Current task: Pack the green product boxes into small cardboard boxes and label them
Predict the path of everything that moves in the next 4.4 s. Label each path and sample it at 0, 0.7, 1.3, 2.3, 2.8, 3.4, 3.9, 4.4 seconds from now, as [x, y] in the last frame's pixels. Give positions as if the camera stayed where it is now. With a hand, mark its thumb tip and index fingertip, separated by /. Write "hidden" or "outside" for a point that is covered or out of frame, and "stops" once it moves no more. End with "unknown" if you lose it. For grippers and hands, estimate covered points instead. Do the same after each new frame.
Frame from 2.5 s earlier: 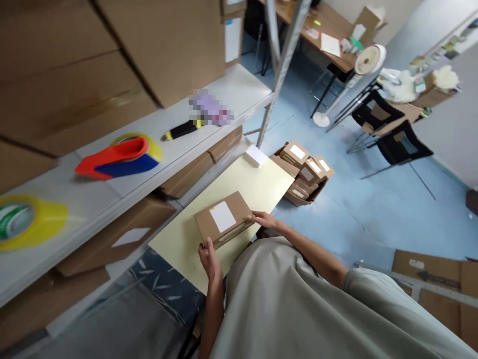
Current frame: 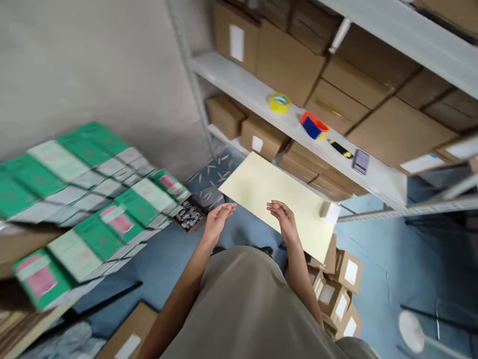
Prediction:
green product box: hidden [128, 202] [136, 192] [177, 194] [248, 190] [295, 182] [302, 181] [301, 178]
left hand: [234, 205]/[235, 206] [115, 246]/[125, 242] [111, 205]/[120, 208] [167, 221]/[166, 224] [243, 209]/[236, 196] [287, 198]/[279, 182] [285, 184]/[284, 186] [285, 186]/[280, 185]
right hand: [276, 205]/[271, 203] outside [142, 210]/[146, 196] [180, 207]/[188, 193] [247, 209]/[252, 200] [300, 179]/[309, 174] [324, 173]/[316, 171] [321, 170]/[316, 170]

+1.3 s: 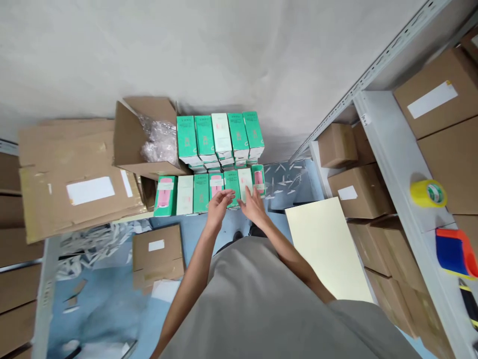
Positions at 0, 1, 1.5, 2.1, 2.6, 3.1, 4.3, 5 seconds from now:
green product box: [246, 183] [267, 205] [327, 256] [381, 292] [391, 301] [393, 297] [373, 279] [376, 293]
left hand: [234, 193]/[232, 192] [251, 226]/[245, 220] [312, 272]/[308, 245] [359, 300]/[358, 269] [368, 285]/[359, 277] [367, 287]/[356, 271] [344, 262]/[341, 258] [353, 285]/[348, 269]
right hand: [240, 200]/[247, 188] [263, 218]/[272, 205] [315, 276]/[319, 262] [393, 298]/[401, 295] [431, 323]/[413, 299] [432, 318]/[416, 301] [414, 299]/[406, 284] [411, 298]/[395, 284]

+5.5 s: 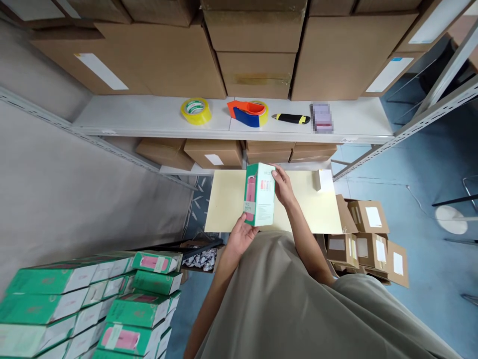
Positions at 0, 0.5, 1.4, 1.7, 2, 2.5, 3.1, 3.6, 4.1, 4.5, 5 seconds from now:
green product box: [259, 194] [257, 193] [256, 195] [255, 193] [252, 197] [258, 190] [248, 198] [264, 202] [265, 188] [249, 183] [244, 189]
left hand: [246, 212]/[249, 206] [249, 214]/[245, 207] [242, 213]/[249, 210] [240, 211]/[244, 206] [239, 209]/[246, 205] [248, 211]/[246, 208] [244, 183]/[237, 177] [276, 201]/[273, 194] [276, 211]/[272, 202] [235, 199]/[236, 198] [236, 208]/[238, 205]
right hand: [272, 170]/[267, 167] [267, 170]/[266, 168] [265, 172]/[266, 172] [264, 171]/[266, 171] [255, 207]/[257, 197] [265, 191]/[267, 175] [260, 193]/[256, 209] unknown

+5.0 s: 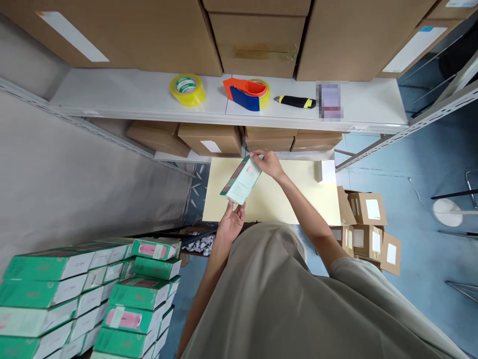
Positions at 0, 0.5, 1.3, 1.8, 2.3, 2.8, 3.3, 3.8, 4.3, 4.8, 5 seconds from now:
green product box: [242, 179] [235, 200] [219, 173] stops
folding cardboard box with white sticker: hidden hidden hidden outside outside outside outside outside [12, 350] [238, 186] [256, 178]
left hand: [233, 199]/[235, 196] [233, 214]/[230, 211] [223, 207]/[222, 204] [165, 281]/[160, 278] outside outside outside outside outside [199, 204]/[194, 198] [223, 186]/[217, 177]
right hand: [249, 153]/[248, 156] [239, 186]/[238, 182] [220, 180]/[221, 172] [191, 242]/[198, 238] outside outside outside outside [118, 314]/[131, 288] [282, 189]/[284, 183] [296, 188]/[298, 185]

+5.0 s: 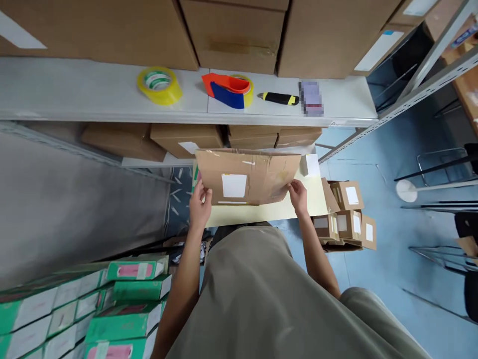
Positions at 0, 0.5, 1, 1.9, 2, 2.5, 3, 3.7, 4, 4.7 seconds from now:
folding cardboard box with white sticker: [246, 177] [254, 185] [255, 184] [251, 190] [251, 192] [251, 193] [247, 194] [254, 193] [252, 171] [245, 178]
left hand: [213, 189]/[205, 181] [220, 180]/[225, 179] [224, 174]/[225, 174] [239, 203]/[238, 197] [241, 202]/[239, 197] [235, 197]/[232, 186] [228, 193]/[218, 189] [235, 184]/[236, 186] [229, 169]/[230, 168] [224, 175]/[224, 176]
right hand: [287, 184]/[288, 181] [281, 191]/[280, 193] [279, 191]/[283, 199] [264, 200]/[264, 189] [264, 208]/[263, 191] [273, 191]/[274, 173] [267, 178]/[268, 178] [275, 181]/[272, 188] [276, 167]/[270, 170] [267, 165]/[264, 172]

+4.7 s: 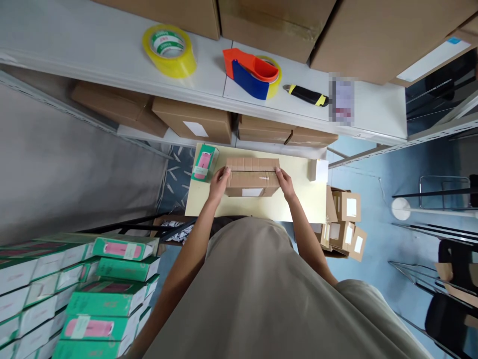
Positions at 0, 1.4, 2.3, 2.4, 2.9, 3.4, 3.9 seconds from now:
folding cardboard box with white sticker: [252, 177] [250, 186] stops
orange and blue tape dispenser: [252, 74] [252, 74] [254, 171] [254, 174] [246, 192] [251, 196] [252, 198]
left hand: [229, 169]/[229, 169] [238, 129]/[241, 125] [249, 191]/[245, 188] [249, 194]/[246, 191] [231, 186]/[233, 179] [240, 198]/[239, 188] [235, 200]/[242, 194]
right hand: [277, 168]/[272, 173] [255, 117]/[255, 99] [249, 184]/[248, 177] [249, 189]/[247, 181] [244, 206]/[243, 195] [251, 213]/[252, 201] [250, 218]/[252, 204]

